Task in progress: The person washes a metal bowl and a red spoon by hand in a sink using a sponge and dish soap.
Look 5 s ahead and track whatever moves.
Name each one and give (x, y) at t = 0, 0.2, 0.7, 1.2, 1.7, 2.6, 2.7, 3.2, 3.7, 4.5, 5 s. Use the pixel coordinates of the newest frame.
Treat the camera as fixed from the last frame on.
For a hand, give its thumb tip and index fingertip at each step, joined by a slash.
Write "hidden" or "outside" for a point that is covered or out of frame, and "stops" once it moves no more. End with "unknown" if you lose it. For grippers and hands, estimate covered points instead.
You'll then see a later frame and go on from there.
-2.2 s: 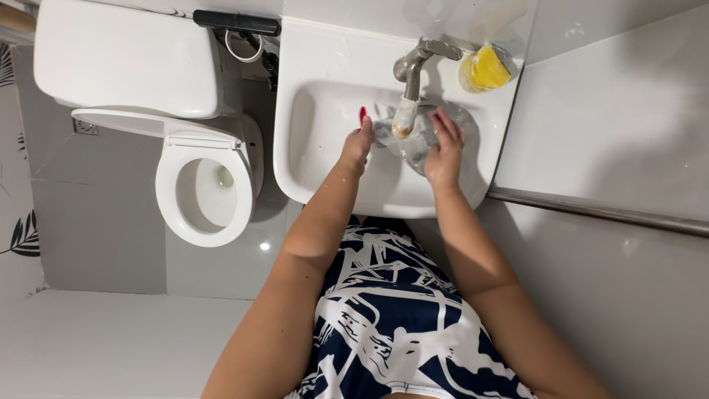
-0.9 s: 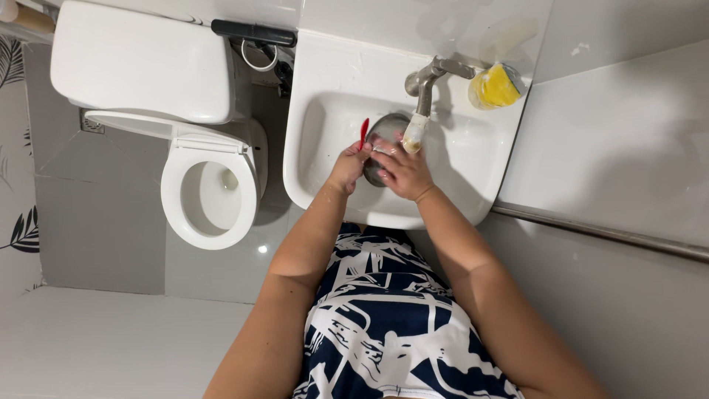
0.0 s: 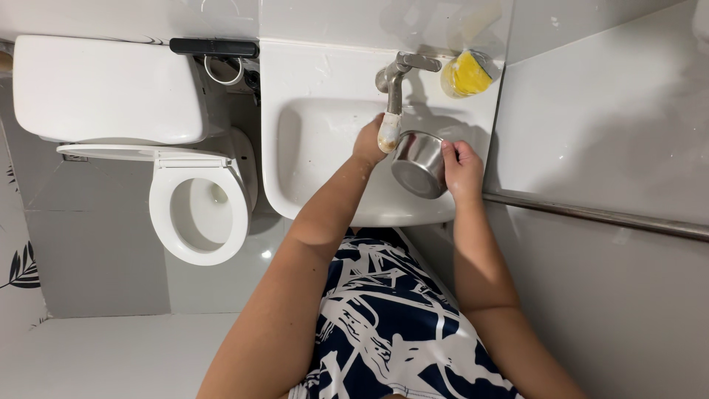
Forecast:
stainless steel bowl: (421, 164) (419, 174) (403, 178) (374, 154) (361, 146) (357, 136) (360, 137) (374, 155) (359, 149) (282, 124) (288, 72)
red plastic spoon: (397, 119) (408, 115) hidden hidden hidden (319, 133) (321, 134) (332, 144) (323, 144) (238, 131) (272, 107)
left hand: (398, 130)/(388, 122) (404, 124)/(399, 121) (391, 145)/(383, 145) (344, 141)/(348, 136) (337, 140)/(337, 132) (334, 132)/(328, 119) (332, 132)/(328, 119) (341, 143)/(342, 136) (331, 141)/(329, 138) (262, 148)/(241, 116) (270, 116)/(255, 78)
right hand: (443, 144)/(444, 155) (424, 162)/(434, 166) (403, 195)/(401, 193) (366, 162)/(372, 155) (346, 170)/(347, 152) (345, 185)/(354, 171) (345, 184)/(349, 165) (356, 163)/(357, 159) (364, 168)/(363, 155) (357, 153)/(356, 154) (360, 125)/(359, 123)

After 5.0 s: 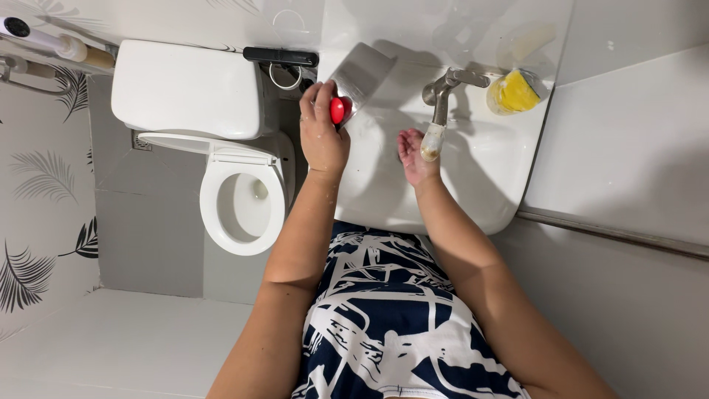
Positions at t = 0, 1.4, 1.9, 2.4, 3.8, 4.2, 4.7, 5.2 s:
stainless steel bowl: (357, 80) (447, 183) (452, 164) (419, 156) (427, 163) (396, 151) (403, 149) (359, 162)
red plastic spoon: (337, 110) (436, 142) (408, 152) (388, 134) (390, 162) (356, 168) (363, 168) (323, 177)
left hand: (333, 118)/(328, 82) (439, 152)/(436, 148) (437, 147)/(437, 146) (409, 140)/(403, 130) (404, 152)/(405, 158) (362, 151)/(365, 155) (369, 153)/(374, 153) (333, 162)/(340, 160)
right hand: (411, 137)/(410, 135) (412, 192)/(413, 179) (401, 193)/(406, 159) (401, 196)/(407, 165) (420, 196)/(425, 172) (438, 138)/(427, 136) (442, 130)/(432, 130) (475, 115)/(477, 96)

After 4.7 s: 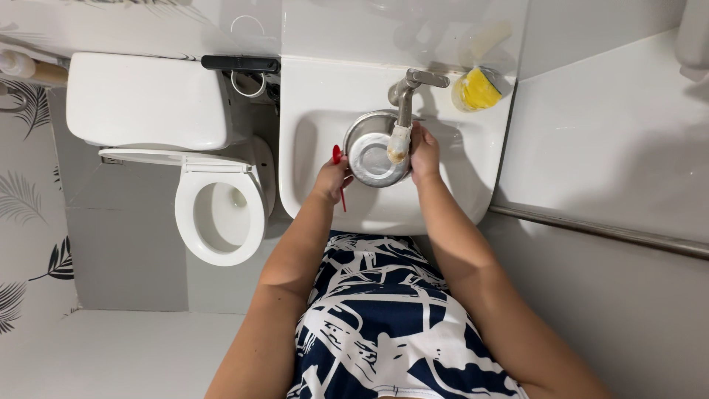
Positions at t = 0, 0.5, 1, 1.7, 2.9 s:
stainless steel bowl: (378, 150) (333, 168) (309, 195) (303, 222) (391, 336)
red plastic spoon: (339, 172) (298, 185) (277, 227) (278, 262) (388, 392)
metal faucet lever: (428, 78) (428, 78) (406, 94) (375, 158) (375, 158)
left hand: (344, 156)/(350, 156) (306, 169)/(313, 166) (282, 214)/(288, 207) (277, 247)/(281, 238) (395, 395)/outside
right hand: (413, 128)/(405, 129) (440, 115)/(440, 96) (413, 110)/(405, 104) (381, 214)/(375, 199) (407, 321)/(383, 304)

